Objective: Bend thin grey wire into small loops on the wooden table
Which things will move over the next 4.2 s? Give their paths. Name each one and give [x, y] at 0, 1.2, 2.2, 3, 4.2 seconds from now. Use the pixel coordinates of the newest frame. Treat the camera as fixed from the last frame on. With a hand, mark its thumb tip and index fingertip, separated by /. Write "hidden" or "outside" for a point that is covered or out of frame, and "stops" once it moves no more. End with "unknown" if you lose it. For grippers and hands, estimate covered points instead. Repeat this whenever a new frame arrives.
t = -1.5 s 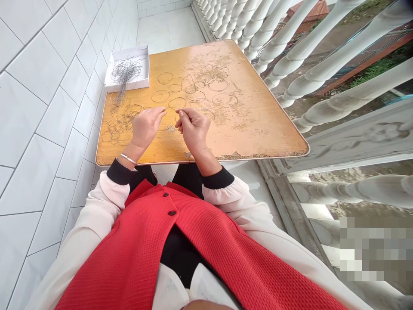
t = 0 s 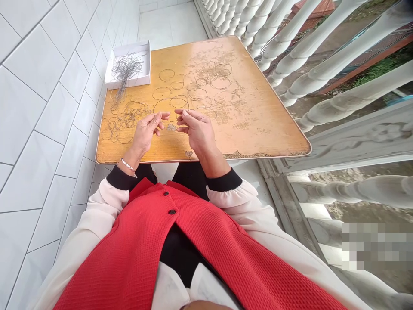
thin grey wire loop: [172, 105] [173, 118] [171, 109] [176, 119] [175, 117]
left hand: [162, 111]/[169, 116] [170, 125]/[174, 131] [169, 117]/[172, 122] [168, 122]/[170, 114] [171, 125]/[169, 131]
right hand: [178, 109]/[175, 113] [179, 105]/[176, 113] [179, 111]/[178, 114] [177, 118]/[181, 123] [172, 121]/[178, 130]

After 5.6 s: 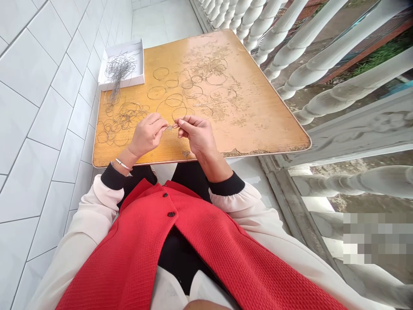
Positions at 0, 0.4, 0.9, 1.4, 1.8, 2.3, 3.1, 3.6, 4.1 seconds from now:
thin grey wire loop: [172, 114] [173, 114] [170, 114] [178, 103] [210, 80] [213, 87] hidden hidden hidden
thin grey wire loop: hidden hidden hidden hidden hidden hidden [148, 110] [151, 100] [132, 110]
left hand: [166, 126]/[167, 130] [167, 126]/[168, 130] [167, 124]/[168, 127] [170, 109]/[172, 112] [198, 85]/[200, 87] [205, 93]/[207, 90] [129, 124]/[132, 125] [136, 129]/[138, 128] [140, 109]/[140, 118]
right hand: [174, 118]/[177, 123] [179, 112]/[178, 111] [179, 118]/[180, 105] [200, 114]/[205, 101] [224, 121]/[219, 118] [222, 123]/[213, 123] [157, 107]/[151, 108] [153, 100]/[156, 103] [154, 115]/[152, 104]

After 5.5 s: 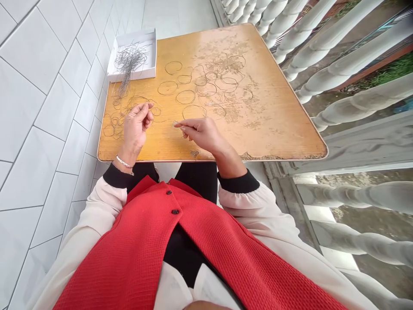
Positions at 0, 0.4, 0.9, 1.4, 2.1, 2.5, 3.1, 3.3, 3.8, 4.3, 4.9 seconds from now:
thin grey wire loop: [143, 102] [143, 103] [157, 114] [168, 110] [176, 107] [177, 116] [177, 110] [180, 114] [185, 113] [182, 112] [182, 121]
left hand: [147, 101]/[151, 108] [151, 105]/[152, 111] [165, 127]/[167, 124] [170, 109]/[161, 117] [173, 110]/[173, 118] [175, 116]/[173, 121] [171, 105]/[169, 115] [176, 107]/[175, 119] [184, 107]/[184, 120] [179, 104]/[178, 116] [177, 133]/[178, 121]
right hand: [180, 127]/[173, 127] [184, 128]/[177, 123] [180, 125]/[171, 128] [180, 116]/[174, 123] [185, 110]/[177, 117] [178, 118]/[176, 127] [184, 121]/[178, 123] [186, 122]/[181, 126] [187, 116]/[184, 118] [180, 124]/[181, 123] [186, 117]/[188, 119]

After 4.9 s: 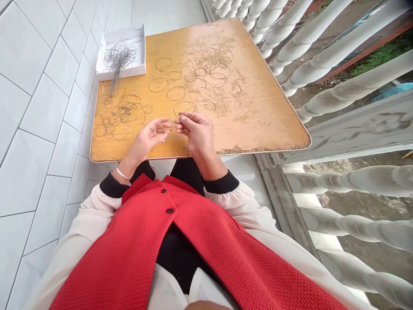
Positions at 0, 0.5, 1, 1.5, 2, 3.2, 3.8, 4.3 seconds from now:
thin grey wire loop: [173, 118] [168, 109] [168, 114] [166, 113] [163, 111] [166, 109] [167, 108] [169, 108]
left hand: [169, 130]/[169, 118] [161, 112]/[163, 119] [169, 124]/[168, 121] [169, 122]/[168, 128] [165, 124]/[166, 128] [165, 126]/[164, 122] [166, 115]/[167, 122] [164, 115]/[166, 123]
right hand: [177, 115]/[178, 116] [171, 120]/[169, 126] [168, 118]/[168, 131] [172, 112]/[174, 125] [172, 114]/[172, 123] [171, 120]/[172, 123] stops

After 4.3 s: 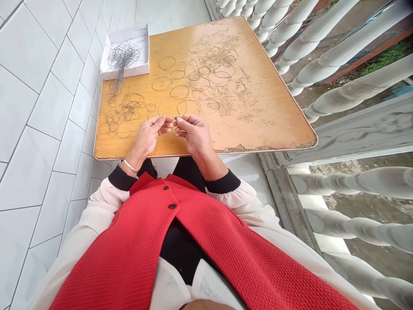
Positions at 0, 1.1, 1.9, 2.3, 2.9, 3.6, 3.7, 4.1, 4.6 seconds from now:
thin grey wire loop: [173, 106] [172, 109] [173, 109] [174, 110] [172, 111] [178, 109] stops
left hand: [168, 113]/[169, 121] [167, 112]/[166, 119] [164, 116]/[166, 119] [169, 119]/[170, 120] [170, 122]/[172, 126] [171, 111]/[173, 122] [167, 113]/[164, 113] [177, 130]/[179, 121] [175, 121]/[173, 129]
right hand: [173, 117]/[176, 121] [167, 129]/[171, 130] [171, 121]/[174, 129] [170, 122]/[174, 129] [183, 106]/[182, 116] [184, 103]/[186, 114] [185, 103]/[187, 114] [184, 102]/[185, 113] [178, 108]/[182, 117]

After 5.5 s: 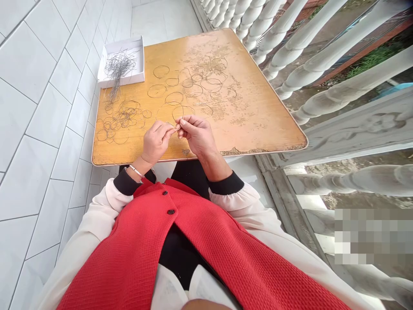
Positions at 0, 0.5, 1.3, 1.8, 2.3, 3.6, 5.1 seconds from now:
thin grey wire loop: [170, 115] [172, 117] [175, 83] [181, 91] [151, 79] [178, 97] [177, 99]
left hand: [174, 128]/[175, 133] [171, 131]/[177, 132] [166, 83]/[167, 87] [175, 96]/[175, 96] [148, 74]/[153, 77] [175, 97]/[177, 99] [173, 106]/[173, 108]
right hand: [174, 118]/[177, 123] [180, 116]/[180, 122] [194, 121]/[193, 120] [192, 129]/[190, 128] [189, 129]/[187, 129] [180, 96]/[177, 102] [179, 104]/[178, 102]

